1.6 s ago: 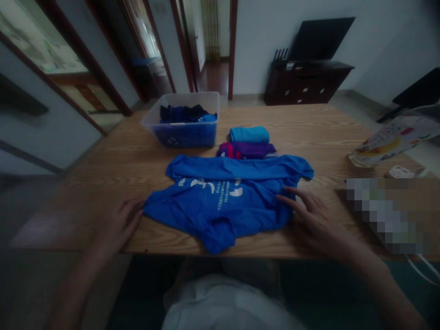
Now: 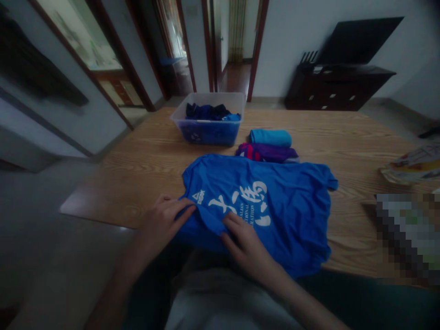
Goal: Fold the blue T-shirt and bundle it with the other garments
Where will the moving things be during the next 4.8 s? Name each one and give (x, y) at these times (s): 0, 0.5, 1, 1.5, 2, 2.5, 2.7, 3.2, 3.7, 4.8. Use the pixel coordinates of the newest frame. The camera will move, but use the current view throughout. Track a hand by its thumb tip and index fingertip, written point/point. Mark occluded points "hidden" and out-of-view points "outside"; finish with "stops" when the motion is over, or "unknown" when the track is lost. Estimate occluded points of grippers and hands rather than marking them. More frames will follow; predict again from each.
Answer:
blue T-shirt with white print: (256, 206) (255, 205) (254, 206) (249, 211) (248, 207) (250, 209) (250, 208) (248, 214) (244, 211) (250, 213)
left hand: (194, 208)/(195, 208) (198, 208)/(199, 217) (188, 227)/(176, 236) (206, 163)/(206, 161) (224, 146)/(222, 148) (215, 141)/(216, 140) (213, 143)/(214, 143) (199, 165)/(204, 161) (213, 171)/(208, 160) (223, 181)/(229, 167)
right hand: (219, 234)/(212, 229) (214, 226)/(212, 206) (217, 199)/(217, 199) (229, 157)/(224, 153) (229, 141)/(225, 141) (240, 139)/(236, 139) (242, 137)/(237, 133) (218, 185)/(214, 182) (276, 183)/(264, 172) (351, 163)/(356, 155)

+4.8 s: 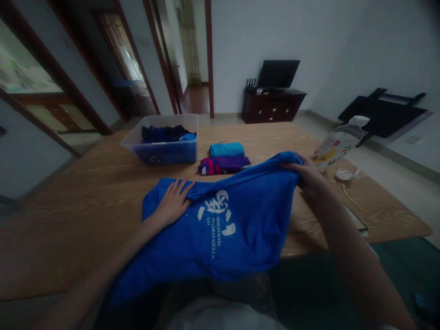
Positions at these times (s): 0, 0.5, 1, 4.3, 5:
blue T-shirt with white print: (217, 225) (207, 225) (203, 223) (219, 198) (214, 216)
left hand: (190, 198)/(193, 183) (159, 193)/(153, 183) (158, 182)/(155, 183) (136, 167)/(136, 167) (103, 229)/(110, 227)
right hand: (279, 163)/(283, 156) (279, 216)/(279, 210) (277, 215)/(267, 218) unknown

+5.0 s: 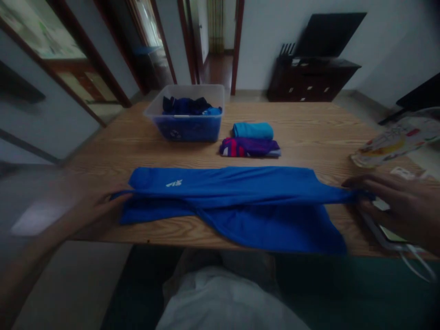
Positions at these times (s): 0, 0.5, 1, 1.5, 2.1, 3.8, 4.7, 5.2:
blue T-shirt with white print: (237, 200) (228, 205) (236, 205) (233, 196) (226, 193) (226, 181) (222, 186) (218, 186)
left hand: (130, 196)/(136, 194) (121, 210)/(130, 204) (144, 173)/(148, 169) (168, 196)/(159, 179) (132, 205)/(131, 206) (156, 135)/(157, 133) (164, 144)/(163, 148) (156, 137)/(155, 142)
right hand: (356, 199)/(344, 191) (346, 246)/(334, 235) (339, 188)/(334, 187) (323, 270)/(308, 238) (321, 221)/(314, 216) (320, 131)/(319, 126) (298, 157)/(288, 143) (294, 133)/(288, 136)

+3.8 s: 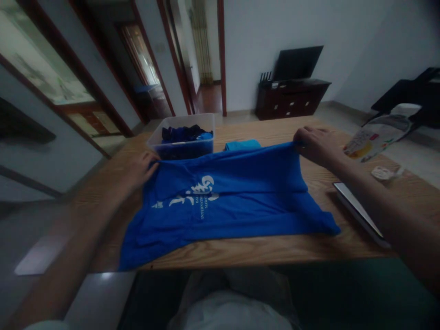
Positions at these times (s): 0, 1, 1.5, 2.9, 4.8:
blue T-shirt with white print: (223, 197) (221, 203) (217, 203) (225, 199) (225, 218)
left hand: (157, 162)/(158, 160) (165, 169)/(163, 172) (157, 163)/(156, 168) (165, 176)/(161, 174) (160, 205)/(159, 199)
right hand: (297, 144)/(297, 140) (286, 167)/(275, 156) (278, 147)/(274, 150) (263, 155)/(264, 154) (298, 199)/(289, 196)

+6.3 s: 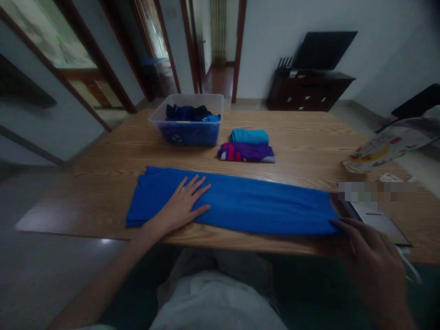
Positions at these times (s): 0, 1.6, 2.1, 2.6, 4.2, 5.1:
blue T-shirt with white print: (232, 203) (216, 201) (210, 202) (200, 198) (231, 194) (207, 195)
left hand: (207, 206)/(210, 185) (139, 186)/(133, 179) (137, 184)/(131, 177) (194, 176)/(193, 170) (299, 173)/(299, 167) unknown
right hand: (341, 238)/(331, 218) (308, 206)/(305, 191) (297, 193)/(296, 193) (294, 199)/(287, 190) (319, 201)/(323, 202) unknown

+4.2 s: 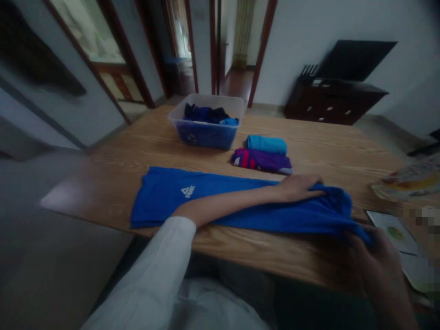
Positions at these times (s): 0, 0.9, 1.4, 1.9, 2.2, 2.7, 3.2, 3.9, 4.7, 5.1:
blue T-shirt with white print: (241, 202) (217, 200) (199, 199) (199, 200) (191, 198) (189, 195) (240, 209) (238, 208) (224, 209) (226, 207)

